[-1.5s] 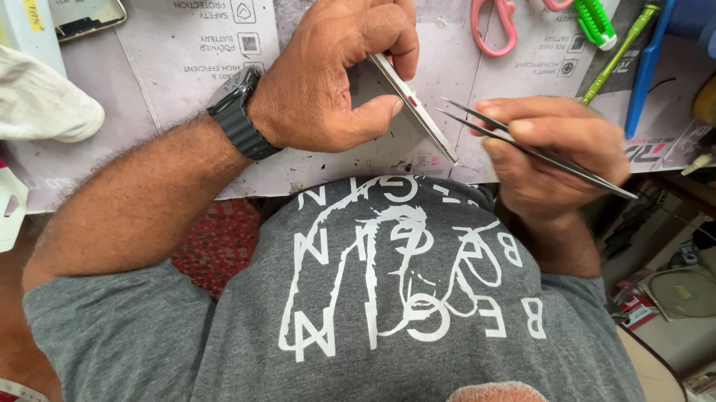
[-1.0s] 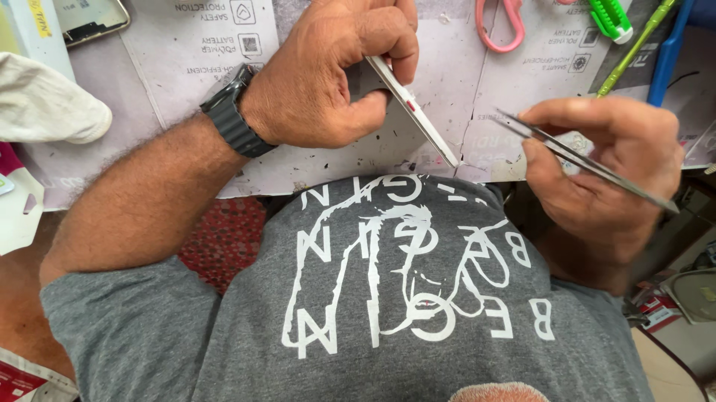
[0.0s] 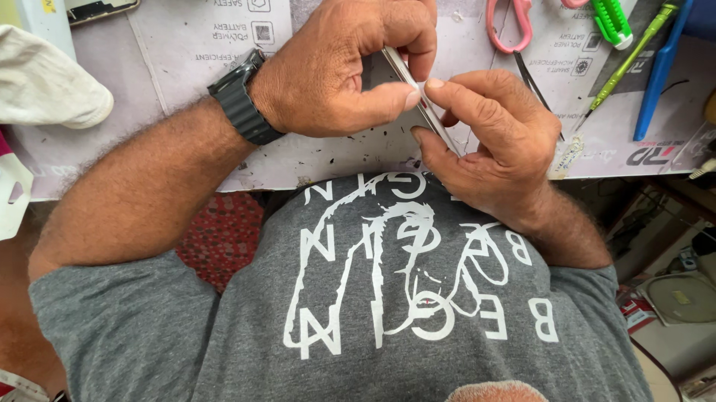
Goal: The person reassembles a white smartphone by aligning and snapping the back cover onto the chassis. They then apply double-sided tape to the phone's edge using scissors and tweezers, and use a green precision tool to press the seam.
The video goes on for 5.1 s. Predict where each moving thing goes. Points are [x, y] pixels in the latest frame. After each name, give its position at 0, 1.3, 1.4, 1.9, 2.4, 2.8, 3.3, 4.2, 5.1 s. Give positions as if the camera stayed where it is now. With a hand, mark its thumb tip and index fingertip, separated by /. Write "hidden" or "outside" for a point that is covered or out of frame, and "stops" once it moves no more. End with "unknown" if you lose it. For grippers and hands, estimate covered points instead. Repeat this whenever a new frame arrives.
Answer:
white smartphone: [416, 95] [416, 99] [408, 82] [423, 99] [415, 111] [423, 111] [426, 108] [427, 107] [434, 97]
metal tweezers: [534, 87] [534, 87] [534, 87] [539, 100] [620, 176] [552, 156] [518, 183] [534, 170] [457, 54]
lime green precision screwdriver: [629, 60] [629, 60] [629, 60] [629, 60] [629, 60] [629, 60] [629, 60] [629, 60] [650, 40]
left hand: [395, 90]/[399, 81] [417, 90]/[406, 79] [414, 89]/[406, 80] [414, 79]/[407, 79] [443, 58]/[402, 68] [403, 101]/[403, 80] [425, 109]/[425, 74] [424, 114]/[429, 78] [414, 92]/[430, 78]
right hand: [415, 123]/[431, 81] [422, 121]/[437, 101] [421, 121]/[423, 102] [531, 111]/[555, 87] [566, 152]/[556, 99] [500, 146]/[485, 122] [465, 148]/[508, 130] [472, 132]/[514, 116] [626, 64]/[694, 19]

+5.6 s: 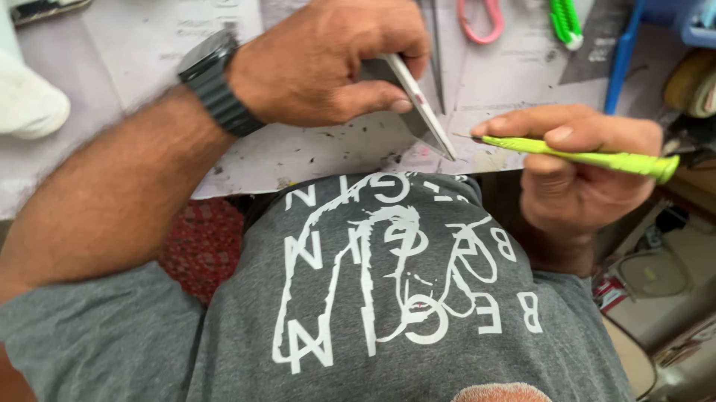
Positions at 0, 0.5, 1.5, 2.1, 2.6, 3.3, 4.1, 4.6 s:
white smartphone: [414, 100] [428, 111] [431, 108] [430, 107] [437, 108] stops
lime green precision screwdriver: [573, 154] [519, 178] [512, 168] [517, 171] [528, 173] [530, 170] [542, 164] [537, 157]
left hand: [407, 112]/[410, 74] [422, 124]/[422, 94] [423, 120]/[424, 90] [424, 121]/[424, 92] [425, 119]/[424, 91] [428, 123]/[426, 94] [426, 126]/[427, 93] [424, 129]/[429, 94]
right hand: [532, 154]/[550, 124] [489, 168]/[532, 158] [479, 147]/[522, 137] [484, 149]/[523, 142] [496, 162]/[531, 152] [496, 158]/[531, 150] [506, 159]/[541, 145] [505, 151]/[544, 139]

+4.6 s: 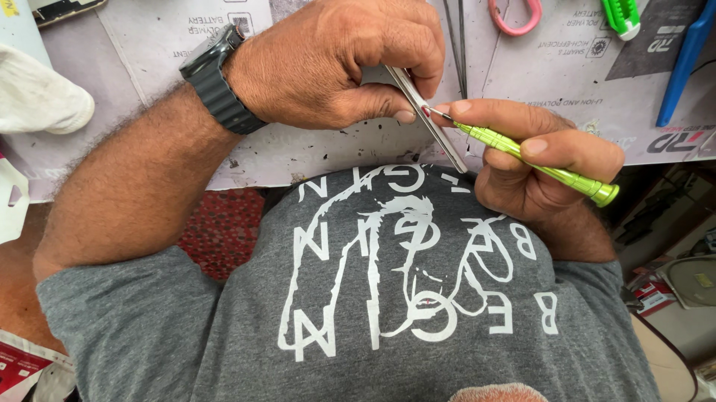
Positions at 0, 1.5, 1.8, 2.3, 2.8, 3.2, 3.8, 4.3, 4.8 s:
lime green precision screwdriver: [528, 159] [529, 152] [535, 160] [530, 157] [527, 147] [525, 141] [528, 134] [508, 84] [508, 77]
left hand: [409, 128]/[412, 91] [414, 127]/[413, 94] [412, 127]/[412, 92] [412, 125]/[409, 94] [406, 128]/[405, 94] [403, 126]/[403, 94] [404, 128]/[406, 92] [406, 114]/[407, 91] [403, 114]/[410, 88]
right hand: [498, 151]/[538, 138] [503, 146]/[543, 128] [506, 149]/[546, 132] [509, 151]/[541, 133] [503, 149]/[536, 121] [496, 128]/[534, 98] [506, 129]/[543, 95] [492, 97]/[528, 76] [411, 134]/[428, 108]

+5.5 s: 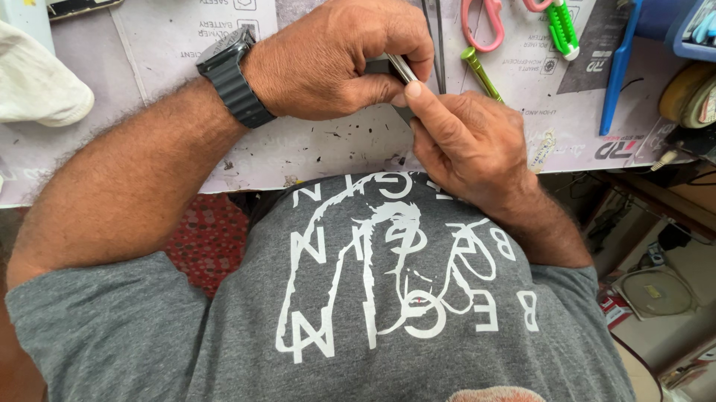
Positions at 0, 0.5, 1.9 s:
white smartphone: [405, 87] [411, 90] [363, 34]
left hand: [408, 97]/[410, 77] [404, 103]/[425, 47] outside/[410, 20]
right hand: [418, 118]/[416, 86] [427, 123]/[443, 89] [390, 99]/[386, 65]

